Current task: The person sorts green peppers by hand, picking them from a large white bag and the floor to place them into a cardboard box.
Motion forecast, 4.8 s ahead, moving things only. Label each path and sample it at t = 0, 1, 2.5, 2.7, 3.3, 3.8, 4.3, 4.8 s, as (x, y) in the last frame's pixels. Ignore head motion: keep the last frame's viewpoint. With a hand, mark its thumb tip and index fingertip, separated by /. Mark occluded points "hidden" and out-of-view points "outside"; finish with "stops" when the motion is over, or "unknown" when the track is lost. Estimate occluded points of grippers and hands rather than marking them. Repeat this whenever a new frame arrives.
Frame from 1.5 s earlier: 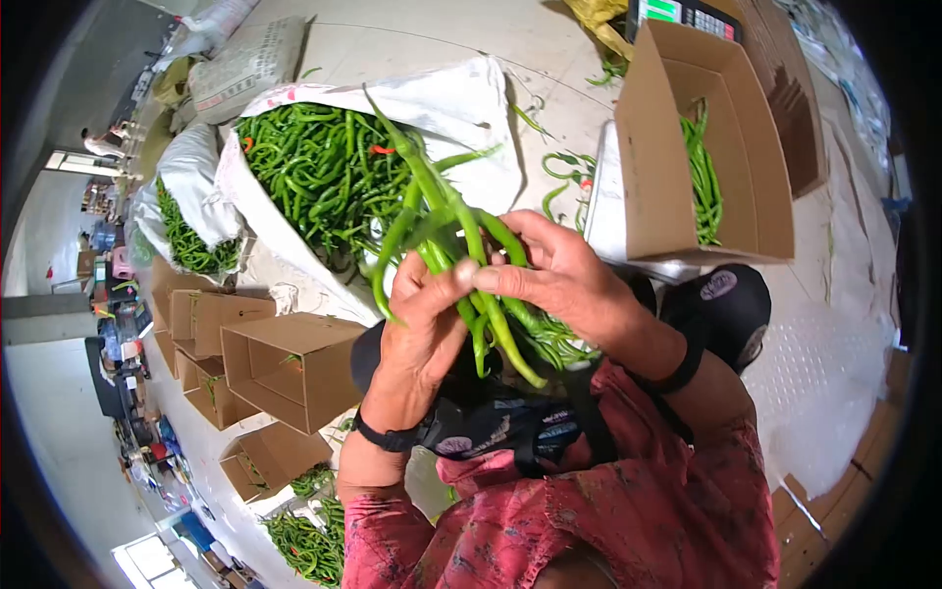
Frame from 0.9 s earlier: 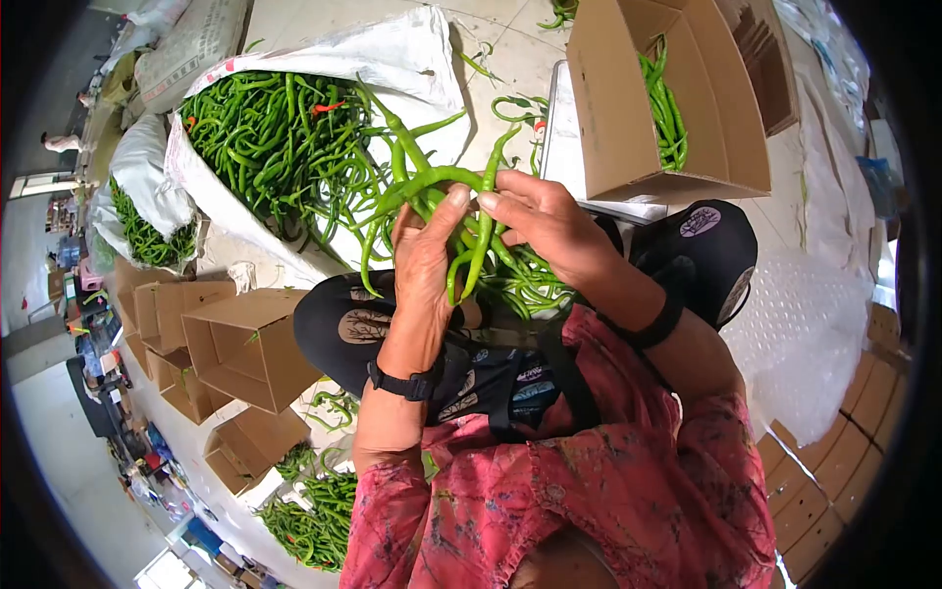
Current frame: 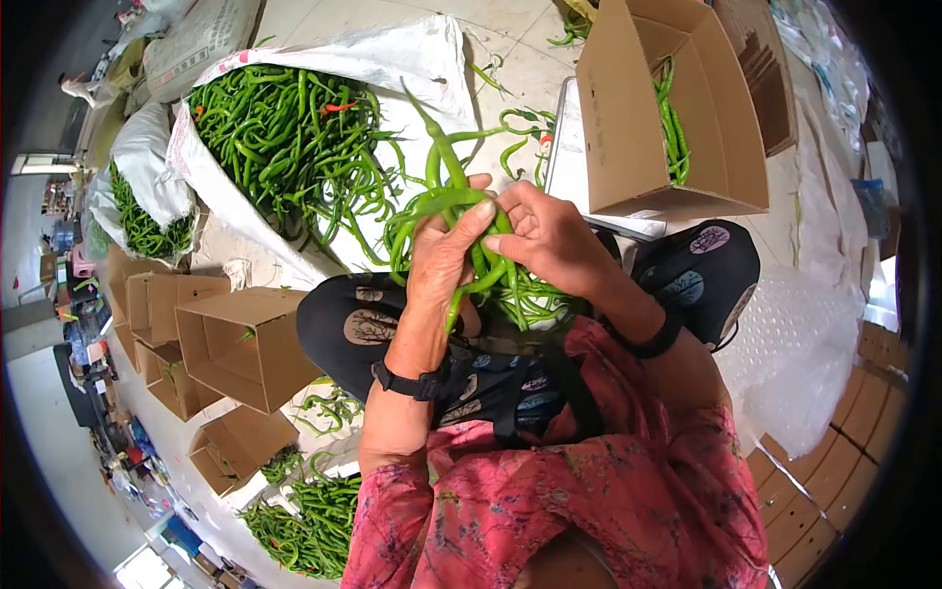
bunch of long green peppers: (456, 214) (509, 237) (562, 192) (557, 194) (651, 191) (577, 193) (542, 246) (541, 208)
left hand: (483, 206)/(482, 182) (450, 194)/(455, 177) (421, 194)/(423, 169) (406, 187)/(420, 162) (424, 189)/(438, 179) (502, 221)/(504, 197) (418, 191)/(434, 161) (395, 179)/(407, 156)
right hand: (490, 241)/(497, 219) (577, 211)/(556, 206) (605, 154)/(576, 147) (599, 157)/(568, 152) (649, 166)/(628, 160) (575, 184)/(551, 182) (543, 225)/(515, 224) (529, 209)/(511, 196)

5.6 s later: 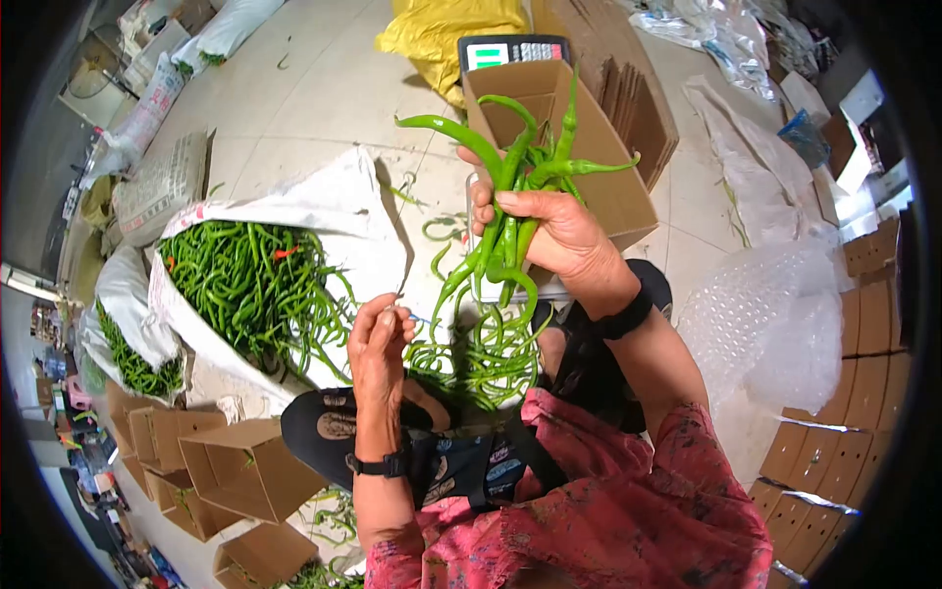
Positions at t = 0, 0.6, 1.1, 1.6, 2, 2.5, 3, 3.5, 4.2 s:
bunch of long green peppers: (512, 184) (549, 131) hidden hidden hidden hidden hidden hidden hidden
bunch of curly green peppers: (364, 342) (364, 342) (364, 342) (354, 343) (365, 348) (289, 308) (300, 264) (330, 344) (359, 348)
left hand: (387, 313)/(391, 299) (281, 339)/(283, 329) (347, 407)/(348, 405) (369, 361)/(338, 349) (367, 363)/(358, 355) (291, 318)/(288, 309) (296, 277)/(301, 254) (316, 322)/(330, 311) (342, 326)/(352, 322)
right hand: (511, 196)/(468, 153) (536, 122)/(543, 117) (483, 167)/(488, 159) (421, 309)/(413, 307) (421, 295)/(416, 298) (412, 296)/(410, 301) (298, 210)/(298, 219) (473, 323)/(474, 309) (463, 221)/(459, 221)

